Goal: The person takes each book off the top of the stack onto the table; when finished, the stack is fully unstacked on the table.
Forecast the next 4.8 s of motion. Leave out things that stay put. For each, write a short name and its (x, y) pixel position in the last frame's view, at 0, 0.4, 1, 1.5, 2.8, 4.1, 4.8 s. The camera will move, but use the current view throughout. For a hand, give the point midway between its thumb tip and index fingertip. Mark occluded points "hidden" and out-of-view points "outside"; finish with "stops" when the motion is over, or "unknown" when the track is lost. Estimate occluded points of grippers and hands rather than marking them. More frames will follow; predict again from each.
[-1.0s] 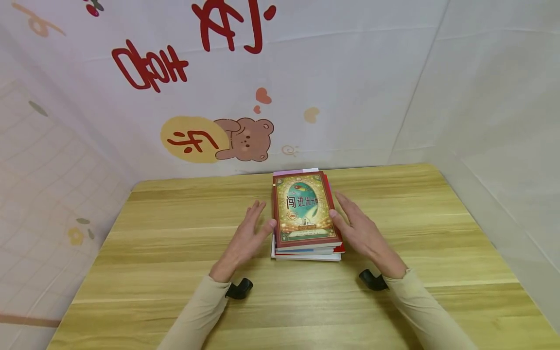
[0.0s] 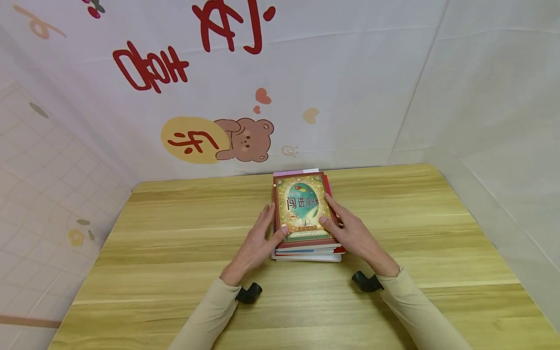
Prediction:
red and gold ornate book: (304, 208) (307, 207) (315, 208) (324, 207) (365, 198) (400, 189) (414, 188)
right hand: (323, 207) (327, 207) (335, 206) (345, 202) (394, 192) (432, 183) (446, 181)

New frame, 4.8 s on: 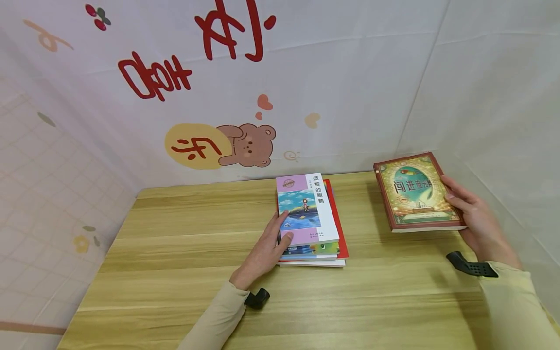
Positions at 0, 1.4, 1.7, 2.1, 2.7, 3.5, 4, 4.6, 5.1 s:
red and gold ornate book: (417, 192) (419, 200) stops
lilac and white book with whale picture: (305, 208) (305, 208) (305, 208) (305, 208) (305, 208) (313, 213) (315, 213) (324, 211) (330, 208)
right hand: (449, 184) (447, 194) (445, 199) (429, 193) (381, 201) (333, 208) (332, 212) (343, 206) (351, 202)

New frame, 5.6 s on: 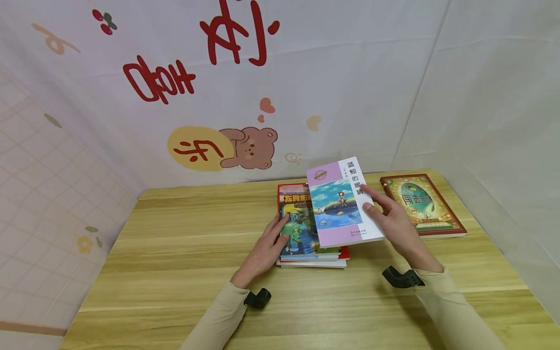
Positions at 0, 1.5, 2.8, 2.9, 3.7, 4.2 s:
lilac and white book with whale picture: (343, 201) (376, 199) (375, 203) (375, 204) (372, 210) (376, 207)
right hand: (364, 195) (399, 189) (391, 193) (390, 194) (387, 204) (379, 204)

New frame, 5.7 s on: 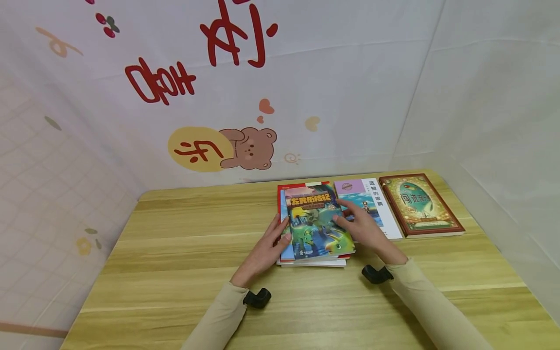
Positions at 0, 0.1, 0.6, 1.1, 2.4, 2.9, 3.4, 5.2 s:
glossy green dragon comic book: (318, 222) (318, 222) (327, 222) (345, 222) (397, 227) (418, 231) (436, 242) (477, 280)
right hand: (336, 209) (334, 210) (342, 210) (361, 209) (420, 216) (443, 225) (466, 232) (500, 262)

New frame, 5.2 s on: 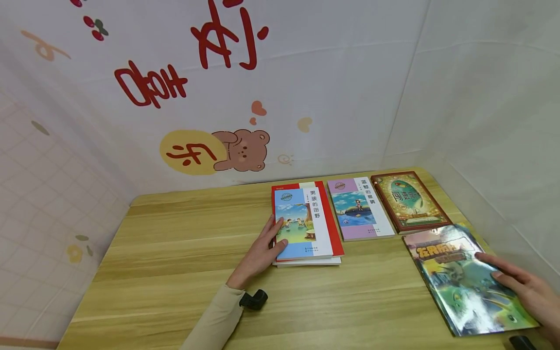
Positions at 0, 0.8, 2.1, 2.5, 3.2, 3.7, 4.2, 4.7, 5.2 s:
light blue and white book with countryside picture: (302, 222) (302, 222) (302, 222) (310, 224) (314, 225) (321, 226) (332, 227) (352, 229) (372, 233)
right hand: (488, 258) (484, 262) (364, 226) (343, 219) (331, 212) (332, 216) (345, 214) (367, 215) (390, 219)

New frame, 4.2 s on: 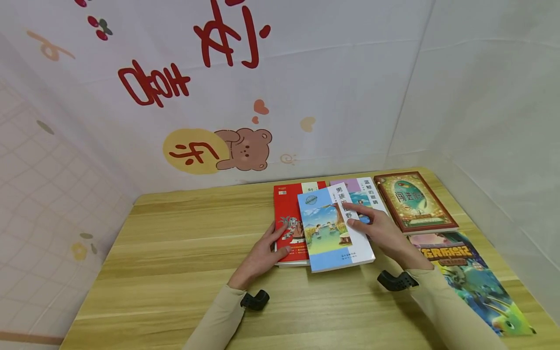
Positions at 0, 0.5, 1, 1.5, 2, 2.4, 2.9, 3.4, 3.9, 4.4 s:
light blue and white book with countryside picture: (334, 227) (354, 229) (375, 233) (390, 240) (396, 253) (401, 266) (404, 278) (403, 285) stops
right hand: (347, 214) (369, 215) (393, 219) (411, 225) (414, 237) (416, 248) (418, 262) (415, 270) (414, 272) (392, 247)

